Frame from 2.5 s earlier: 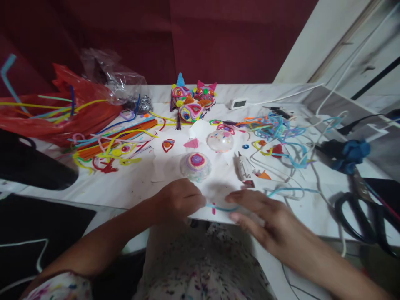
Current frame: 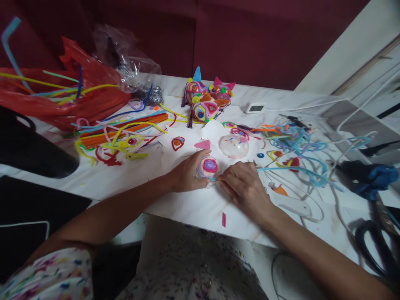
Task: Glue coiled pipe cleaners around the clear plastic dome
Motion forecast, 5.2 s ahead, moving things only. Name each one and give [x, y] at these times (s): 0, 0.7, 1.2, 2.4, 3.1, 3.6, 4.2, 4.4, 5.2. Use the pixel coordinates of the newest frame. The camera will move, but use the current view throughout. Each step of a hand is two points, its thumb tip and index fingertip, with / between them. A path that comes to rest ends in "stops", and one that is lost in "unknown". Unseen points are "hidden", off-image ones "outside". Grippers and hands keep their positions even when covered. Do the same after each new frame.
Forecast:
light blue pipe cleaner: [266, 168] [268, 167] [266, 167] [267, 165] [269, 163] [264, 153] [267, 152] [265, 152] [261, 153]
white hot glue gun: [277, 198] [277, 198] [277, 198] [277, 198] [277, 198] [266, 187] [264, 188] [278, 190] [258, 203]
right hand: [219, 177]/[217, 184] [217, 176]/[215, 179] [217, 176]/[216, 178] [220, 173]/[220, 178] [223, 176]/[220, 176] [284, 209]/[266, 192] [280, 204]/[263, 187] [293, 210]/[274, 189] [259, 224]/[245, 210]

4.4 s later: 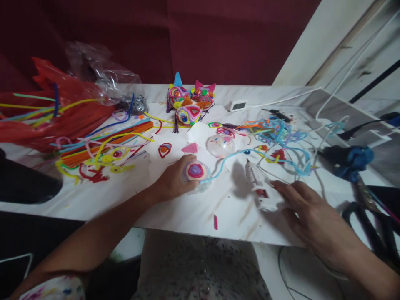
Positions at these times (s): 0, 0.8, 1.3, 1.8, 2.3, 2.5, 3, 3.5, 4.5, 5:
white hot glue gun: [261, 187] [239, 208] [238, 208] [237, 211] [239, 209] [238, 211] [237, 210] [238, 207] [236, 193] [237, 191]
right hand: [283, 204]/[262, 184] [248, 223]/[233, 211] [247, 222]/[232, 214] [245, 222]/[230, 216] [244, 220]/[235, 222] [245, 223]/[235, 222] [244, 223]/[235, 224] [242, 217]/[237, 221] [242, 205]/[234, 206] [246, 205]/[234, 190]

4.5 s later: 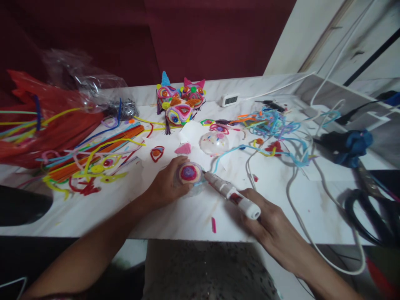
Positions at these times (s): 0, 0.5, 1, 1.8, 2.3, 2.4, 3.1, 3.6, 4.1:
light blue pipe cleaner: [239, 147] [240, 147] [239, 148] [242, 149] [219, 165] [216, 163] [202, 175] [201, 176] [235, 144]
white hot glue gun: [232, 194] [233, 192] [257, 187] [258, 199] stops
right hand: [239, 206]/[232, 207] [243, 206]/[229, 191] [271, 203]/[264, 178] [214, 179]/[206, 177] [208, 169]/[206, 174] [207, 167]/[204, 172] [197, 164]/[198, 170] [194, 164]/[196, 173] [193, 163]/[195, 173]

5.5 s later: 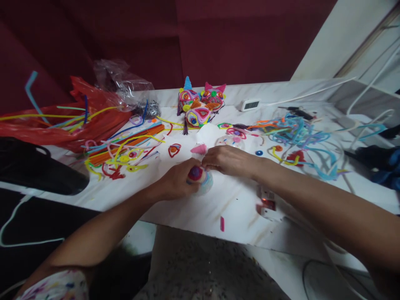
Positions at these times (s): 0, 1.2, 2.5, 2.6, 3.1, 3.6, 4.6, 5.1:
clear plastic dome with pink and purple coils: [199, 178] [204, 178] [206, 183] stops
light blue pipe cleaner: [209, 180] [221, 170] [228, 186] [225, 188] [230, 188] [231, 186] [251, 196] [253, 198]
white hot glue gun: [271, 204] [271, 204] [271, 204] [271, 204] [271, 204] [271, 204] [273, 196] [289, 206]
left hand: [196, 186]/[202, 169] [193, 180]/[204, 166] [203, 192]/[212, 178] [201, 192]/[210, 179] [205, 189]/[209, 180] [204, 195]/[209, 181] [200, 192]/[208, 180] [200, 191]/[209, 179]
right hand: [204, 167]/[203, 172] [217, 172]/[204, 171] [221, 191]/[217, 187] [218, 191]/[215, 189] [219, 187]/[215, 190] [218, 187]/[215, 188] [299, 223]/[272, 206] [305, 223]/[281, 195]

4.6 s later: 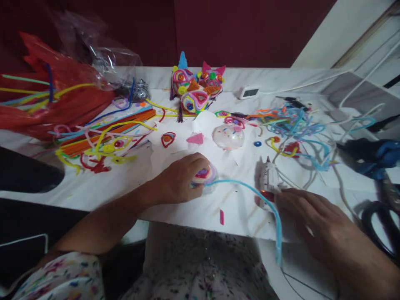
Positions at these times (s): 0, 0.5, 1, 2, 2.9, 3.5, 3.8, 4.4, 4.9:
light blue pipe cleaner: [256, 191] [259, 193] [257, 191] [245, 201] [247, 207] [252, 212] [251, 214] [251, 211] [253, 207]
white hot glue gun: [271, 187] [285, 197] [298, 212] [265, 216] [263, 213] [264, 207] [262, 211] [263, 207] [265, 200]
right hand: [292, 212]/[269, 197] [296, 211]/[278, 187] [282, 221]/[266, 198] [257, 230]/[248, 207] [258, 222]/[251, 215] [256, 219]/[253, 211] [255, 227]/[250, 213] [256, 215]/[250, 210] [258, 207]/[254, 202]

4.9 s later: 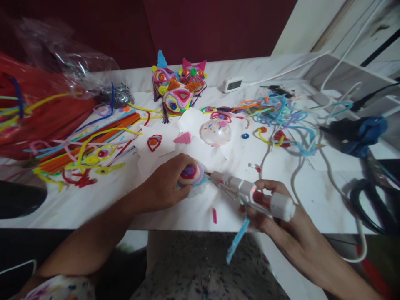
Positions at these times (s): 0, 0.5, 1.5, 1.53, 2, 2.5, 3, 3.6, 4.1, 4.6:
light blue pipe cleaner: [242, 203] [242, 209] [246, 208] [246, 209] [243, 207] [232, 213] [224, 196] [239, 227] [244, 216] [249, 207]
white hot glue gun: [251, 195] [250, 202] [261, 209] [264, 209] [265, 177] [252, 178] [254, 184] stops
left hand: [187, 188]/[196, 167] [187, 188]/[195, 168] [187, 189]/[196, 166] [187, 189]/[196, 166] [188, 189]/[197, 170] [184, 191]/[196, 173] [184, 192]/[198, 175] [183, 192]/[197, 176] [191, 192]/[195, 165] [191, 190]/[188, 174]
right hand: [247, 202]/[244, 197] [248, 211]/[242, 206] [257, 223]/[249, 209] [258, 223]/[250, 208] [278, 194]/[266, 173] [267, 197]/[252, 188] [207, 195]/[203, 204] [204, 185]/[209, 191] [205, 180]/[206, 187] [209, 173]/[203, 183]

